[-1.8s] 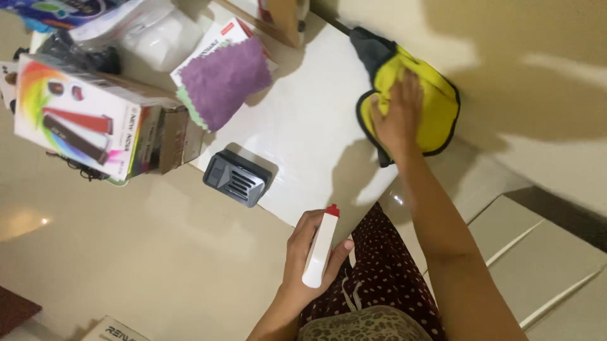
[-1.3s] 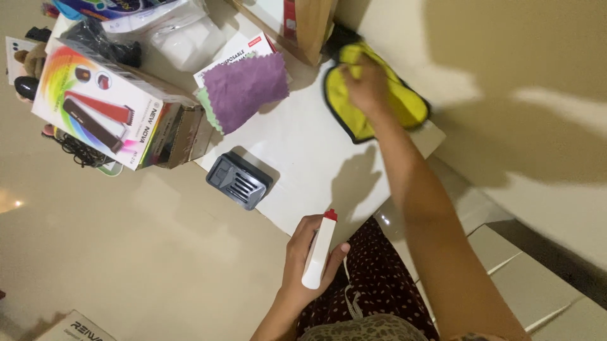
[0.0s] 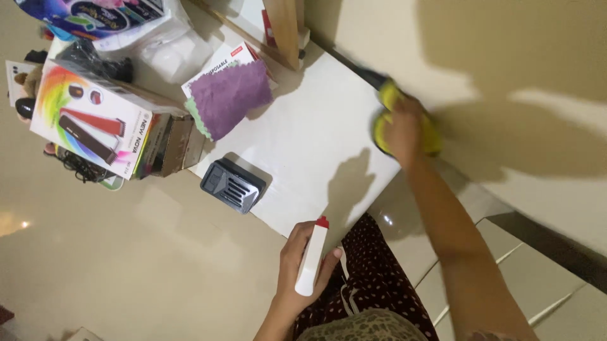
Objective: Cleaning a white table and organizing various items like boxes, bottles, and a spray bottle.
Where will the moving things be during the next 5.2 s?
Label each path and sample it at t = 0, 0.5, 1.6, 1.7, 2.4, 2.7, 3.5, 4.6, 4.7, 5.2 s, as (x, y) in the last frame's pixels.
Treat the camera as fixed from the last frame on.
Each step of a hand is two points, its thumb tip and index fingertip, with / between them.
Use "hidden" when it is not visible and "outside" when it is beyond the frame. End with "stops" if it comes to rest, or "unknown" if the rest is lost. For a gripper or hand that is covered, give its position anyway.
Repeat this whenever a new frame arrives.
yellow and dark gray cleaning cloth: (403, 118) (456, 136) (376, 196) (375, 190) (439, 202) (383, 231) (353, 248) (347, 153) (339, 164) (353, 125)
spray bottle with white and red trigger head: (312, 257) (316, 264) (311, 273) (311, 278) (301, 299) (327, 318) (352, 317) (307, 304) (304, 301) (301, 282)
left hand: (340, 248)/(326, 225) (344, 256)/(331, 230) (341, 265)/(330, 242) (339, 269)/(327, 246) (333, 289)/(319, 263) (364, 325)/(355, 292) (383, 332)/(380, 295) (339, 303)/(332, 274) (336, 295)/(328, 268) (330, 273)/(318, 247)
right hand: (384, 115)/(396, 98) (399, 102)/(398, 100) (373, 193)/(378, 190) (375, 178)/(386, 171) (465, 184)/(460, 179) (421, 229)/(409, 220) (361, 283)/(355, 251) (300, 182)/(301, 165) (294, 195)/(297, 171) (319, 135)/(320, 110)

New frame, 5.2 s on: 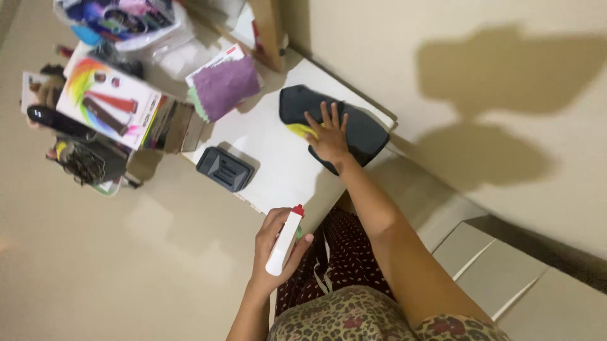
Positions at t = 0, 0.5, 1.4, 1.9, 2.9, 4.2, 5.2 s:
yellow and dark gray cleaning cloth: (334, 127) (370, 85) (318, 64) (384, 103) (297, 107) (363, 80) (375, 156)
spray bottle with white and red trigger head: (285, 241) (306, 240) (309, 241) (325, 200) (323, 188) (323, 232) (289, 248)
left hand: (311, 233)/(301, 210) (313, 227)/(296, 210) (302, 234)/(288, 219) (319, 190)/(301, 176) (321, 186)/(303, 184) (317, 219)/(299, 211) (274, 234)/(256, 233)
right hand: (304, 134)/(306, 113) (344, 97)/(346, 70) (297, 81)/(285, 64) (374, 116)/(375, 92) (282, 126)/(266, 116) (346, 99)/(335, 78) (372, 174)/(355, 176)

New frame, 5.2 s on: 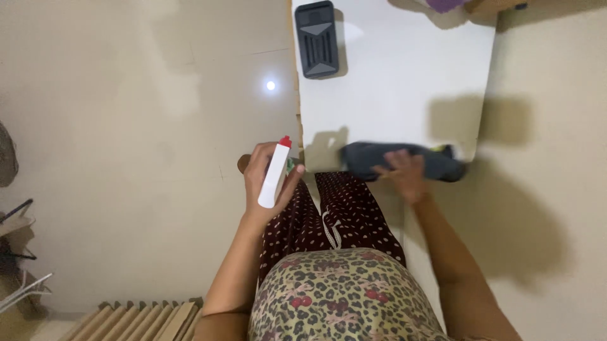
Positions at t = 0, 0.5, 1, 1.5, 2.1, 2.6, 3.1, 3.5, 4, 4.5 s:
yellow and dark gray cleaning cloth: (403, 161) (373, 141) (429, 173) (474, 89) (441, 90) (378, 29) (360, 64) (352, 48) (444, 124) (413, 129)
spray bottle with white and red trigger head: (276, 172) (316, 188) (335, 172) (335, 166) (340, 149) stops
black ridged plastic holder: (317, 40) (317, 40) (317, 40) (317, 40) (317, 40) (284, 70) (216, 131) (258, 85) (315, 38) (321, 35)
left hand: (302, 164)/(286, 147) (346, 188)/(332, 174) (362, 175)/(349, 162) (365, 185)/(345, 154) (348, 68)/(287, 38) (288, 91)/(247, 67) (221, 147)/(186, 142) (264, 105)/(217, 93) (329, 60)/(280, 30) (343, 61)/(287, 23)
right hand: (382, 169)/(373, 159) (343, 148)/(340, 124) (402, 176)/(416, 155) (447, 46)/(471, 27) (398, 90)/(405, 60) (330, 38)/(328, 3) (330, 101)/(310, 90) (314, 82)/(298, 70) (414, 134)/(420, 111) (381, 131)/(377, 113)

